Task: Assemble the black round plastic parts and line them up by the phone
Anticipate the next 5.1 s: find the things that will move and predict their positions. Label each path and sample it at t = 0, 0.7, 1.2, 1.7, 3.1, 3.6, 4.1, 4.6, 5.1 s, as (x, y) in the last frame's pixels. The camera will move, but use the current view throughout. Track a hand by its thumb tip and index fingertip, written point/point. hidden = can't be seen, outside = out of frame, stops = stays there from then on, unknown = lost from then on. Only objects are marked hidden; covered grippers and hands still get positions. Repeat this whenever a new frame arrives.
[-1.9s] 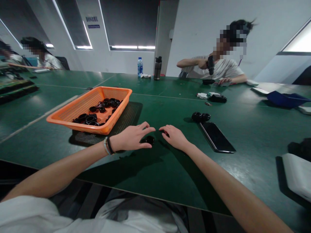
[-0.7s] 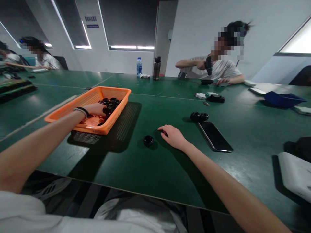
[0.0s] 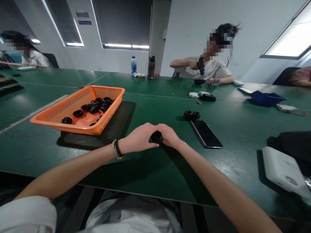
black round plastic part: (157, 137) (159, 127) (155, 125) (157, 127) (155, 129) stops
black round plastic part: (120, 112) (152, 127) (144, 127) (144, 127) (147, 128) stops
left hand: (158, 145)/(159, 134) (153, 133)/(156, 125) (149, 132)/(147, 120) (147, 132)/(148, 123) (149, 134)/(149, 126) stops
right hand: (158, 134)/(153, 131) (161, 125)/(156, 124) (154, 126)/(155, 120) (155, 127)/(156, 125) (154, 134)/(153, 127) stops

